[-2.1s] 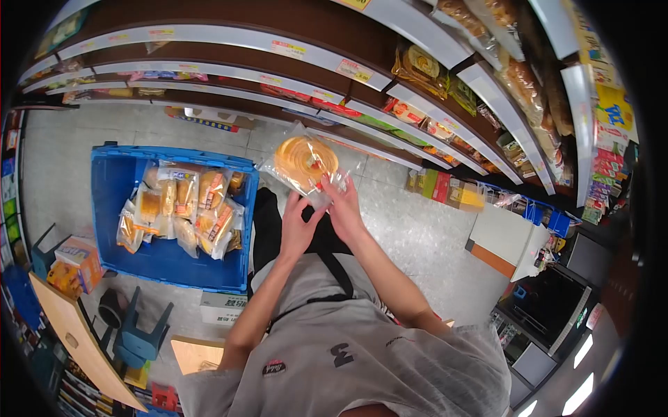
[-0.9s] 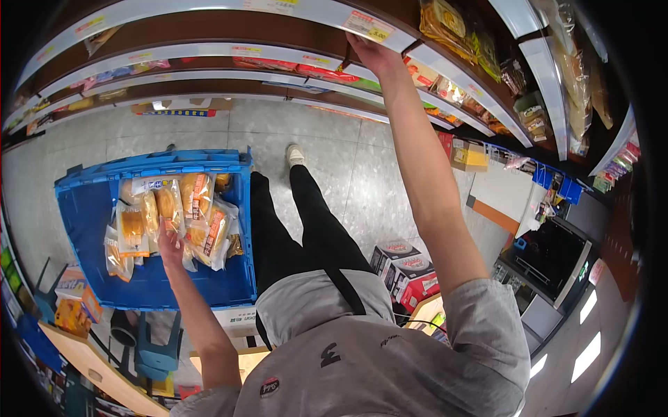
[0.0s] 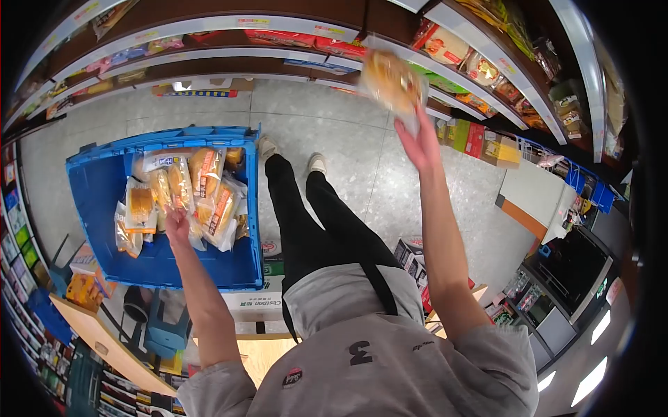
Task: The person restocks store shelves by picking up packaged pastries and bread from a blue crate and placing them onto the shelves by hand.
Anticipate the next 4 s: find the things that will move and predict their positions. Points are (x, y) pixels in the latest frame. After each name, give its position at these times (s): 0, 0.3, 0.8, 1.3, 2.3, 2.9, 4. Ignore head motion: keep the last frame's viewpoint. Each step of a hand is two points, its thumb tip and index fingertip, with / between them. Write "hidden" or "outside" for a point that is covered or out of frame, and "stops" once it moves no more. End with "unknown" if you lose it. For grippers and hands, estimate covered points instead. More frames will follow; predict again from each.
spiral bread in clear wrapper: (392, 81) (378, 130) (297, 130) (269, 195) (346, 154) (383, 172) (450, 97)
round yellow bun in clear wrapper: (161, 189) (161, 192) (174, 212) (246, 208) (264, 159) (231, 183) outside
left hand: (163, 206)/(169, 203) (164, 209)/(165, 205) (185, 246)/(186, 233) (259, 236)/(243, 203) (285, 197)/(262, 145) (230, 207)/(213, 180) outside
right hand: (420, 105)/(412, 96) (405, 148)/(400, 141) (342, 138)/(337, 121) (320, 190)/(311, 163) (381, 179)/(388, 144) (417, 173)/(414, 150) (470, 126)/(462, 105)

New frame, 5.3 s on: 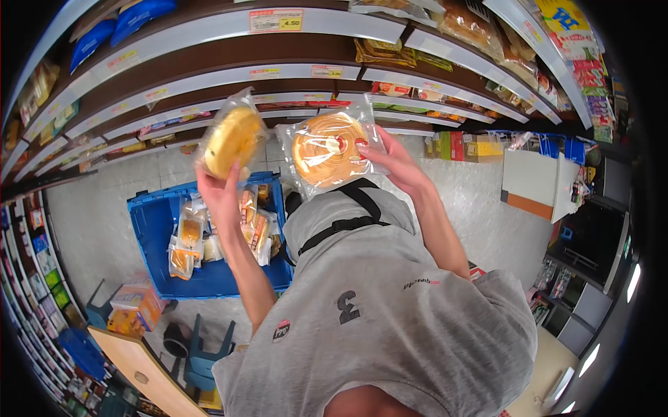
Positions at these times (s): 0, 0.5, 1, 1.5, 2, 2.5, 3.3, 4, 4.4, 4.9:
spiral bread in clear wrapper: (329, 149) (335, 138) (309, 114) (262, 47) (257, 50) stops
round yellow bun in clear wrapper: (233, 141) (301, 162) (259, 176) (244, 177) (261, 113) (274, 41) (253, 38) stops
round bread pack with orange label: (249, 237) (249, 237) (249, 237) (249, 237) (249, 237) (249, 237) (249, 237) (215, 223) (228, 222) (271, 122)
left hand: (239, 164)/(215, 145) (276, 178)/(273, 155) (247, 203)/(238, 186) (234, 199)/(237, 188) (243, 180)/(256, 168) (245, 203)/(250, 194) (252, 228)/(256, 226) (216, 228)/(210, 235) (230, 239)/(218, 236) (271, 219)/(259, 197)
right hand: (362, 150)/(359, 128) (352, 155)/(346, 127) (337, 115)/(339, 95) (307, 40)/(315, 29) (275, 122)/(273, 104) (290, 52)/(299, 44) (328, 148)/(325, 141) (318, 182)/(318, 169) (247, 218)/(246, 190) (293, 130)/(290, 105)

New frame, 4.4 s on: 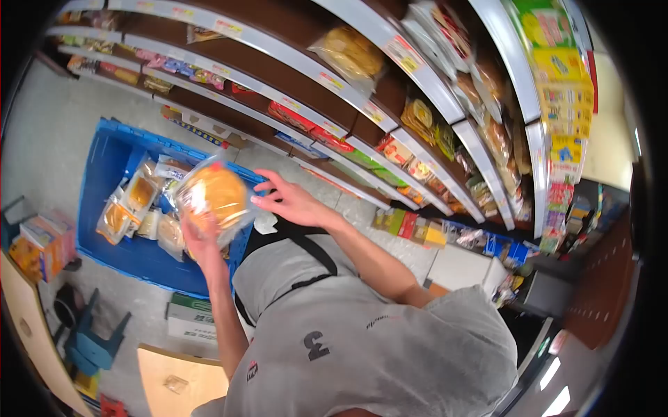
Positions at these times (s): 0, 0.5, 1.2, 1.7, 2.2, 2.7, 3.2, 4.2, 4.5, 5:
round bread pack with orange label: (215, 198) (320, 125) (381, 22) (388, 22) (395, 22) (388, 33) (379, 46) (372, 44) (388, 31) hidden
left hand: (212, 217)/(193, 208) (281, 213)/(274, 187) (354, 100)/(362, 73) (340, 120)/(345, 95) (224, 241)/(219, 231) (203, 260)/(202, 254) (230, 262)/(224, 254) (229, 276)/(224, 268) stops
right hand: (257, 201)/(258, 174) (348, 142)/(349, 120) (397, 37)/(387, 31) (393, 44)/(381, 43) (419, 41)/(412, 31) (424, 39)/(414, 28) (406, 71)/(405, 60) (409, 59)/(407, 50) (405, 39)/(408, 30) (399, 26)/(396, 19)

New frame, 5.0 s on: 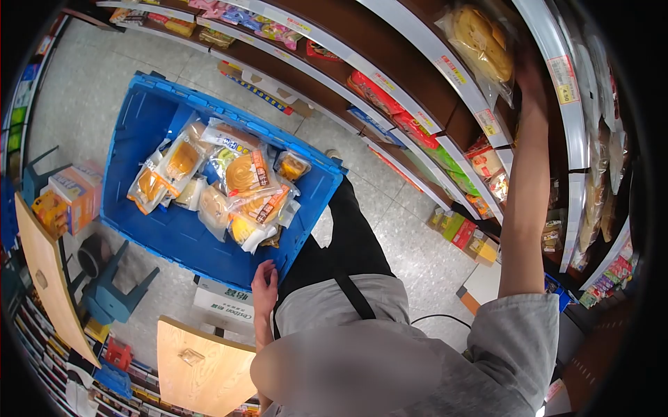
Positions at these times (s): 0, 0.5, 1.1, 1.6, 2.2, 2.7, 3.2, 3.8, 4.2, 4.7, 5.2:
spiral milk bread pack with orange label: hidden hidden hidden hidden hidden (313, 138) (369, 174) (323, 206) (395, 269) (458, 268) (434, 259)
left hand: (274, 271)/(271, 262) (272, 266)/(269, 259) (251, 80)/(252, 71) (247, 78)/(246, 73) (245, 77)/(245, 71) (246, 76)/(245, 71) (258, 94)/(259, 88) (225, 213)/(279, 178) (336, 266)/(388, 235) (464, 299)/(450, 266) (416, 264)/(406, 243)
right hand: (529, 29)/(523, 18) (528, 51)/(530, 42) (360, 122)/(363, 102) outside (286, 1)/outside (347, 148)/(331, 128) (393, 204)/(392, 184) (418, 262)/(414, 244) (445, 276)/(451, 233) (503, 281)/(500, 257) (497, 274)/(484, 258)

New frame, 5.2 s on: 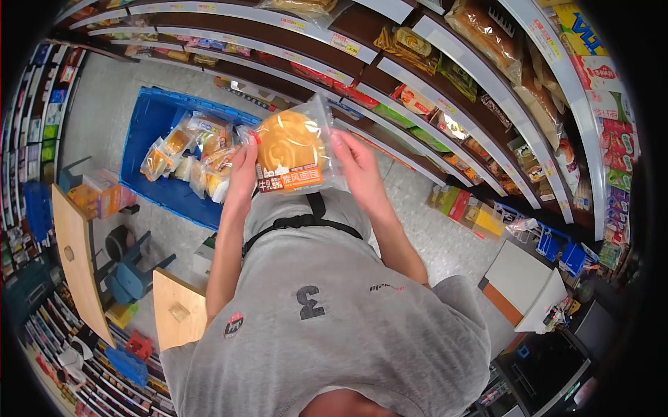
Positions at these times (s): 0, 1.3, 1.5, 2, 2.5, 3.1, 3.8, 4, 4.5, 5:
spiral milk bread pack with orange label: (290, 150) (319, 141) (336, 133) (317, 143) (325, 135) (297, 135) (287, 141) (283, 137) (272, 125) (293, 195)
left hand: (247, 139)/(262, 139) (273, 177)/(265, 168) (280, 176)/(268, 172) (289, 199)/(288, 199) (235, 193)/(232, 189) (281, 134)/(277, 126) (243, 135)/(255, 132) (230, 131)/(246, 127) (231, 119)/(216, 90) (291, 163)/(290, 139)
right hand: (336, 140)/(323, 132) (349, 149)/(343, 144) (364, 140)/(360, 133) (343, 142)/(342, 138) (353, 136)/(355, 128) (330, 134)/(332, 118) (329, 131)/(326, 122) (335, 128)/(339, 125) (346, 169)/(341, 162) (317, 164)/(309, 158)

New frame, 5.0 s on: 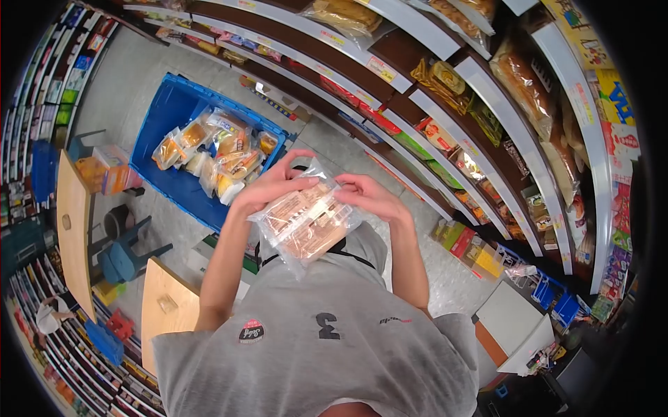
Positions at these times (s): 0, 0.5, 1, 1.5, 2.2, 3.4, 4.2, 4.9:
spiral milk bread pack with orange label: (307, 217) (299, 177) (297, 173) (284, 167) (281, 151) (238, 135) (230, 144) (228, 149)
left hand: (310, 184)/(313, 159) (284, 190)/(278, 175) (282, 184)/(276, 169) (266, 179)/(257, 164) (255, 178)/(273, 161) (250, 156)/(245, 141) (239, 164)/(235, 150) (236, 169)/(231, 155)
right hand: (337, 190)/(329, 181) (327, 172)/(329, 165) (332, 164)/(337, 166) (320, 154)/(326, 164) (321, 141)/(326, 153) (398, 285)/(394, 298) (406, 295)/(398, 314) (400, 307)/(394, 309)

